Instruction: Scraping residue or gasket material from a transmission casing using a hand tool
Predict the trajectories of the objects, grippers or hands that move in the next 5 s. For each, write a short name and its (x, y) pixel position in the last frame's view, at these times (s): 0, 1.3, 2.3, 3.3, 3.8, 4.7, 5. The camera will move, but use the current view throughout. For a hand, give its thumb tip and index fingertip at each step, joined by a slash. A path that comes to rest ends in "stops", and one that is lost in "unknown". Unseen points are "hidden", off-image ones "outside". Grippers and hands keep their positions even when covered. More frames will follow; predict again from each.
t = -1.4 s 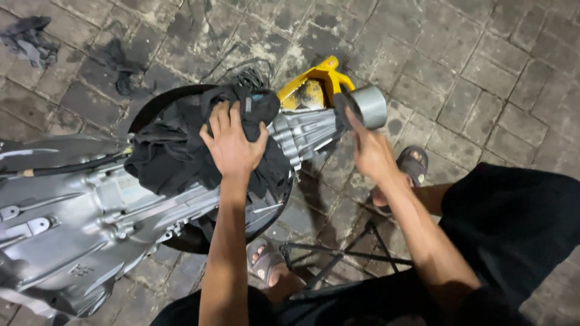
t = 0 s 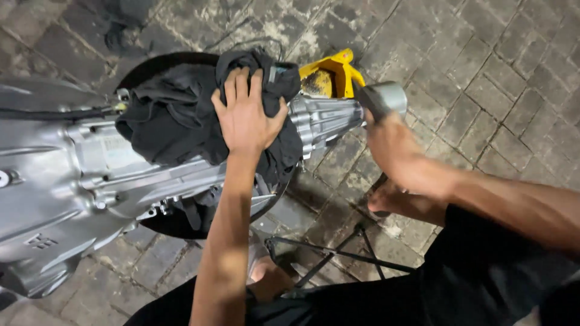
dark wire brush: (376, 109) (365, 94) (369, 99) (377, 117) (377, 119) (372, 107) (380, 120)
left hand: (278, 100)/(259, 72) (273, 160)/(249, 89) stops
right hand: (371, 130)/(377, 111) (365, 122)/(373, 123) (379, 130)/(366, 103) (385, 156)/(375, 126) (380, 155)/(373, 128) (372, 133)/(368, 107) (384, 150)/(381, 123)

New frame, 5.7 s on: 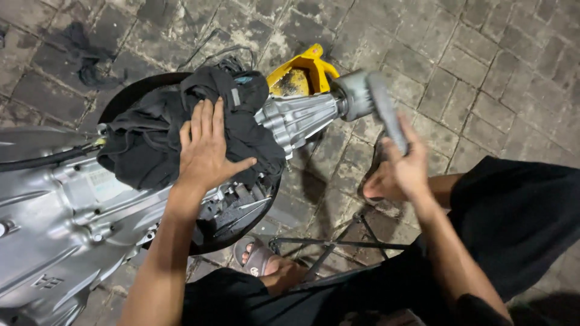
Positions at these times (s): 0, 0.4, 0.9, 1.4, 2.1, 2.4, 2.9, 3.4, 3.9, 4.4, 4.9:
dark wire brush: (387, 112) (378, 106) (329, 181) (291, 215) (323, 178) (360, 161) (337, 134) (343, 132) (335, 144) (340, 126) (355, 115)
left hand: (255, 161)/(220, 101) (257, 162)/(218, 100) (228, 150)/(223, 120) (193, 175)/(198, 153) (250, 166)/(217, 144) (238, 118)/(225, 113) (231, 136)/(219, 125) (238, 135)/(225, 123) (241, 135)/(229, 125) (246, 129)/(227, 122) (257, 128)/(236, 120)
right hand: (377, 142)/(390, 115) (381, 130)/(389, 108) (333, 201)/(336, 191) (295, 221)/(294, 203) (327, 193)/(324, 191) (370, 151)/(357, 153) (343, 137)/(340, 138) (351, 135)/(340, 143) (340, 149)/(335, 153) (344, 134)/(344, 136) (363, 120)/(348, 132)

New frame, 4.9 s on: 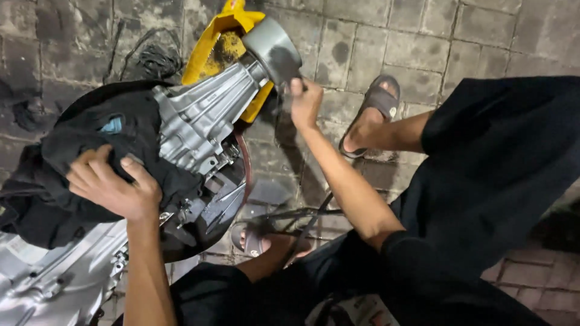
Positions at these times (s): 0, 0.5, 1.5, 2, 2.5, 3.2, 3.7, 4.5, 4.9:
dark wire brush: (289, 74) (300, 94) (294, 64) (305, 85) (305, 79) (302, 81) (280, 53) (311, 100) (287, 110)
right hand: (296, 78)/(292, 95) (305, 100)/(302, 102) (299, 72)/(307, 91) (310, 92)/(308, 108) (301, 84)/(307, 99) (299, 95)/(307, 102) (288, 55)/(301, 79) (315, 100)/(308, 114) (292, 106)/(286, 110)

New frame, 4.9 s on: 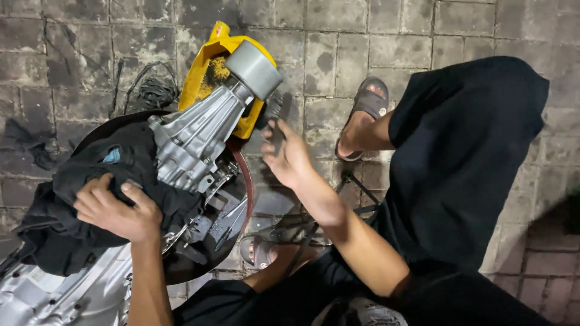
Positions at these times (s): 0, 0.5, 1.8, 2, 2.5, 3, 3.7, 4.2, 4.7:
dark wire brush: (274, 125) (272, 107) (277, 110) (275, 110) (278, 106) (313, 113) (292, 111) stops
right hand: (278, 121)/(272, 126) (274, 105)/(272, 111) (283, 100)/(290, 103) (286, 100)/(293, 101) (283, 98)/(292, 98) (298, 120)/(294, 123) (304, 111)/(308, 106) (302, 112)/(302, 110) (300, 116)/(301, 110)

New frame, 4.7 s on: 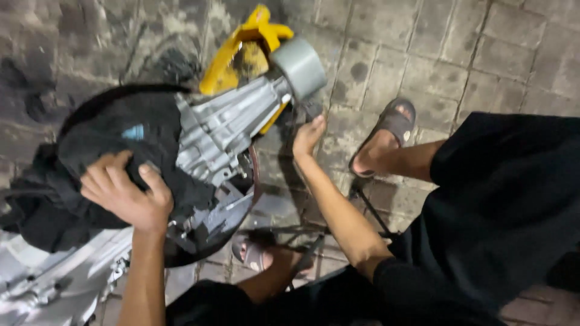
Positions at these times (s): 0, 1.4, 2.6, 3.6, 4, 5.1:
dark wire brush: (311, 112) (309, 114) (287, 121) (304, 116) (294, 128) (321, 104)
right hand: (321, 121)/(322, 114) (317, 118)/(322, 113) (304, 110)/(284, 112) (317, 103)/(296, 110) (306, 112)/(283, 127) (325, 98)/(301, 118)

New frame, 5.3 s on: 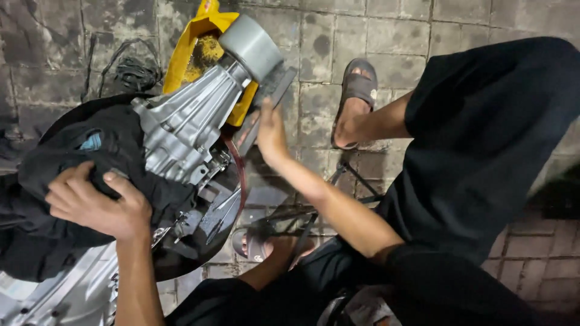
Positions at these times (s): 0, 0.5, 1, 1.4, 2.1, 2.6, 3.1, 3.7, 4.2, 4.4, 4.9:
dark wire brush: (268, 110) (289, 81) (268, 108) (275, 97) (285, 131) (278, 101) (309, 128) (308, 132) (304, 117) (277, 104) (275, 94)
left hand: (105, 173)/(93, 167) (105, 173)/(94, 166) (104, 172)/(94, 165) (104, 174)/(95, 168) (101, 175)/(93, 165) (103, 173)/(95, 165) (228, 103)/(185, 68) (280, 66)/(256, 27) (160, 25)/(139, 5) (136, 98)/(123, 83) (186, 169)/(165, 128)
right hand: (273, 94)/(256, 119) (290, 72)/(273, 88) (271, 94)/(258, 111) (279, 83)/(262, 106) (285, 120)/(280, 129) (279, 89)/(275, 103) (311, 114)/(308, 126) (310, 116)/(307, 128) (307, 104)/(299, 111) (281, 92)/(273, 94) (279, 73)/(277, 79)

